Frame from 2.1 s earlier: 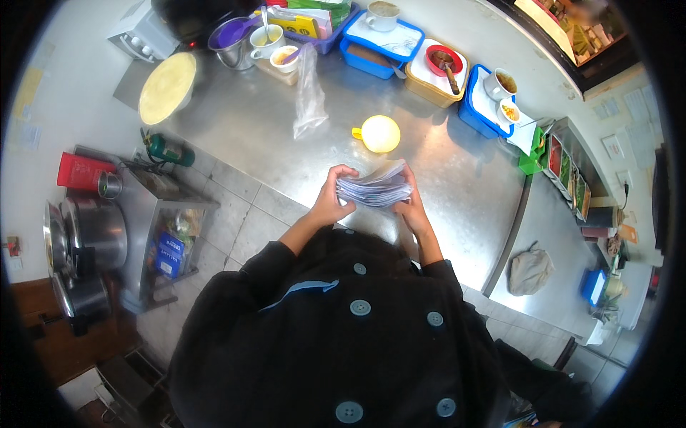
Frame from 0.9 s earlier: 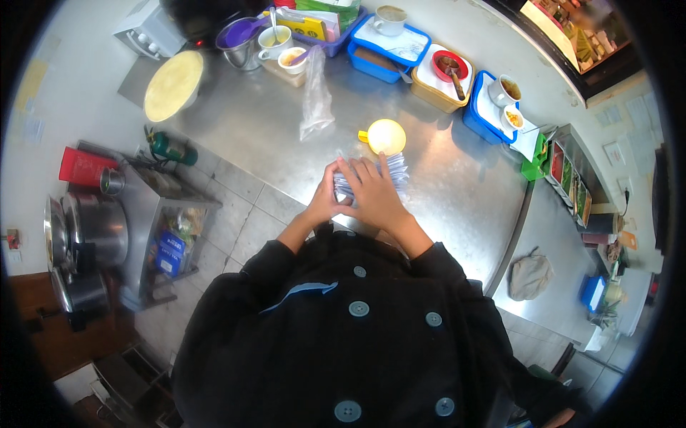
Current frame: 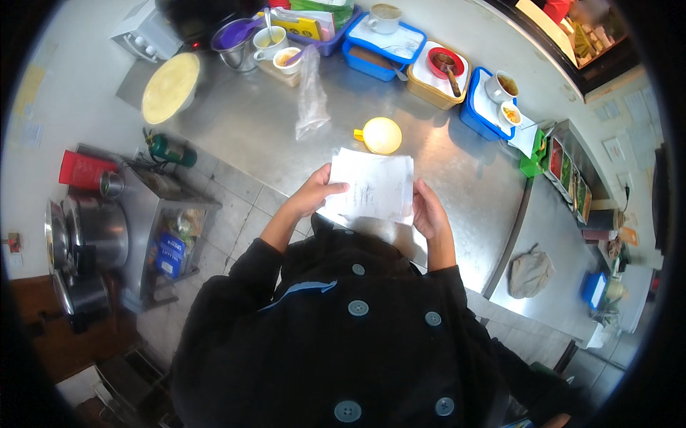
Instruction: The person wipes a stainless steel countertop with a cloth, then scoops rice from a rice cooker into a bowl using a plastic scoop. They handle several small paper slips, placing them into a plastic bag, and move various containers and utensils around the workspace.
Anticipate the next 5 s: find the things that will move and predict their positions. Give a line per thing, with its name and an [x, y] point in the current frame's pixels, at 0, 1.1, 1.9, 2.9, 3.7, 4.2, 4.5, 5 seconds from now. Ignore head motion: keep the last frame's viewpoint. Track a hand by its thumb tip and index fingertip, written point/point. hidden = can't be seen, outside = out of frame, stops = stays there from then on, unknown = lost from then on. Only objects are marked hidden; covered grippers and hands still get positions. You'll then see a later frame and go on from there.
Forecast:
stack of white paper slips: [371, 185] [383, 175] [362, 204] [376, 186] [368, 187] [371, 192] stops
clear plastic bag: [311, 97] [311, 97] [358, 170] [345, 185] [317, 133] [316, 142] stops
left hand: [348, 187]/[350, 167] [327, 138]/[324, 124] [337, 171]/[349, 161] [342, 163]/[342, 163] [350, 150]/[349, 148] [359, 162]/[356, 157] [355, 154]/[347, 154] [348, 160]/[350, 156]
right hand: [417, 185]/[398, 184] [396, 195]/[396, 178] [386, 217]/[373, 203] [395, 205]/[396, 185] [382, 203]/[387, 183] [379, 204]/[382, 190] stops

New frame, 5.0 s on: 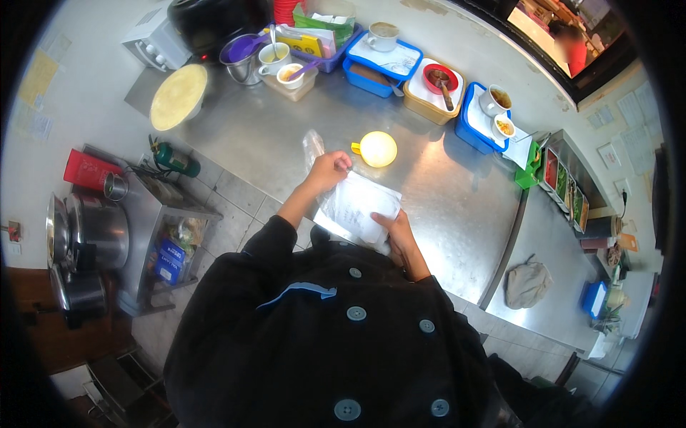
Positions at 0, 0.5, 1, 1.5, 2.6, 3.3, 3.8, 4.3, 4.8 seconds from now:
clear plastic bag: [316, 153] [315, 154] [312, 156] [311, 157] [311, 162] [311, 163] [304, 162] stops
left hand: [346, 172]/[348, 169] [341, 191]/[350, 187] [347, 187]/[348, 182] [342, 203]/[339, 194] [349, 197]/[354, 189] [346, 206]/[340, 199] [335, 190]/[332, 180] [334, 178]/[340, 170] [336, 181]/[345, 169]

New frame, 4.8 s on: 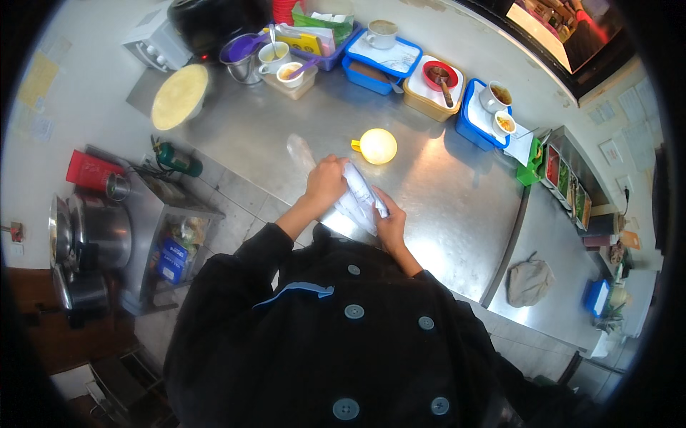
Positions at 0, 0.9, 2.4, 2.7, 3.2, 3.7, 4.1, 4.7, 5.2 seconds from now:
stack of white paper slips: [360, 198] [362, 183] [396, 157] [373, 160] [376, 163] [379, 153] [383, 161] [353, 137] [327, 127]
clear plastic bag: [303, 157] [344, 147] [383, 123] [367, 128] [371, 148] [377, 155] [384, 163] [385, 159] [364, 132]
left hand: [336, 179]/[345, 167] [378, 204]/[387, 196] [368, 147]/[379, 141] [365, 145]/[368, 137] [373, 159]/[377, 147] [380, 181]/[382, 163] [380, 200]/[390, 171] [348, 151]/[363, 142] [334, 137]/[338, 122]
right hand: [376, 205]/[375, 189] [383, 201]/[389, 185] [405, 190]/[414, 175] [391, 201]/[400, 185] [400, 200]/[401, 189] [393, 197]/[387, 193] [403, 189]/[393, 193] [457, 199]/[459, 194] [406, 176]/[406, 172]

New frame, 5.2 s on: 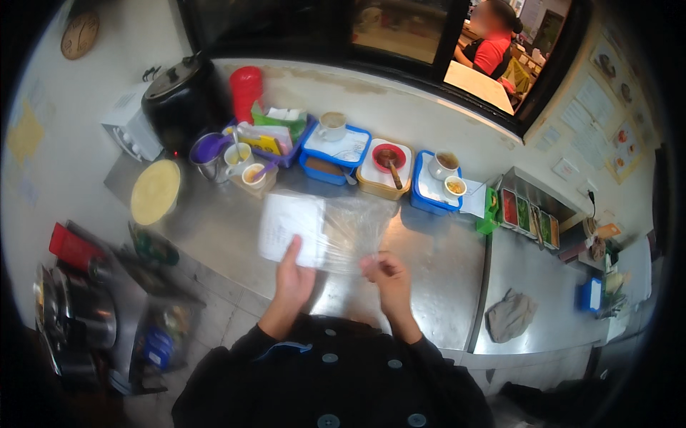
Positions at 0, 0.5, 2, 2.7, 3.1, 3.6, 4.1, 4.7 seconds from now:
stack of white paper slips: [293, 229] [314, 218] [268, 133] stops
clear plastic bag: [325, 231] [314, 217] [268, 133] stops
yellow plastic scoop cup: hidden hidden [323, 219] [335, 237] [276, 248] [226, 350] [196, 369] [112, 292]
grey wiping cloth: [510, 316] [510, 316] [510, 316] [510, 316] [478, 276] [305, 261] [220, 202] [196, 244]
left hand: [300, 238]/[301, 223] [318, 260]/[320, 230] [224, 212]/[223, 201] [310, 250]/[310, 251] [259, 269]/[261, 270] [238, 369]/[241, 369] [216, 385]/[221, 385] [123, 308]/[126, 308]
right hand: [366, 264]/[365, 260] [349, 218]/[335, 204] [339, 153]/[340, 140] [485, 294]/[504, 292] [472, 282]/[478, 272] [303, 278]/[289, 253] [207, 211]/[208, 191] [210, 263]/[192, 252]

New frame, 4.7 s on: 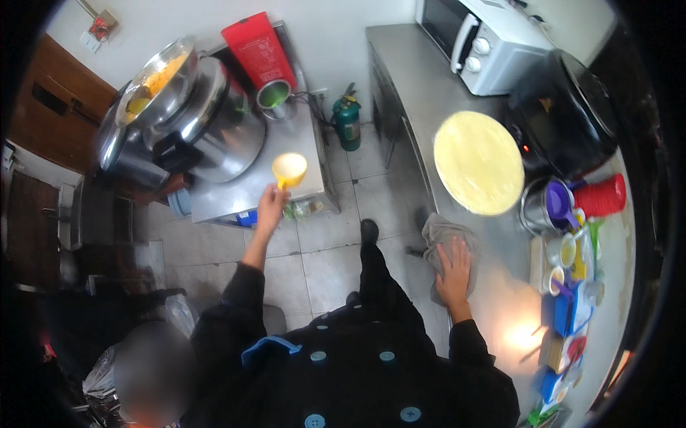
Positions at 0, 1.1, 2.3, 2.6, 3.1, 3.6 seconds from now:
yellow plastic scoop cup: [289, 169] [280, 88] stops
grey wiping cloth: [449, 244] [394, 34] [478, 133] [478, 228] [483, 320] [519, 280]
large plastic-wrapped bowl of yellow food: [478, 163] [478, 163] [419, 100] [427, 112] [478, 178] [483, 190]
left hand: [281, 188]/[283, 186] [299, 147]/[304, 139] [374, 64]/[387, 82] [389, 72]/[398, 88] [451, 128]/[459, 145] [440, 99]/[442, 104]
right hand: [440, 272]/[439, 247] [382, 35]/[386, 28] [461, 137]/[470, 120] [474, 232]/[494, 214] [486, 326]/[500, 331] [510, 289]/[523, 282]

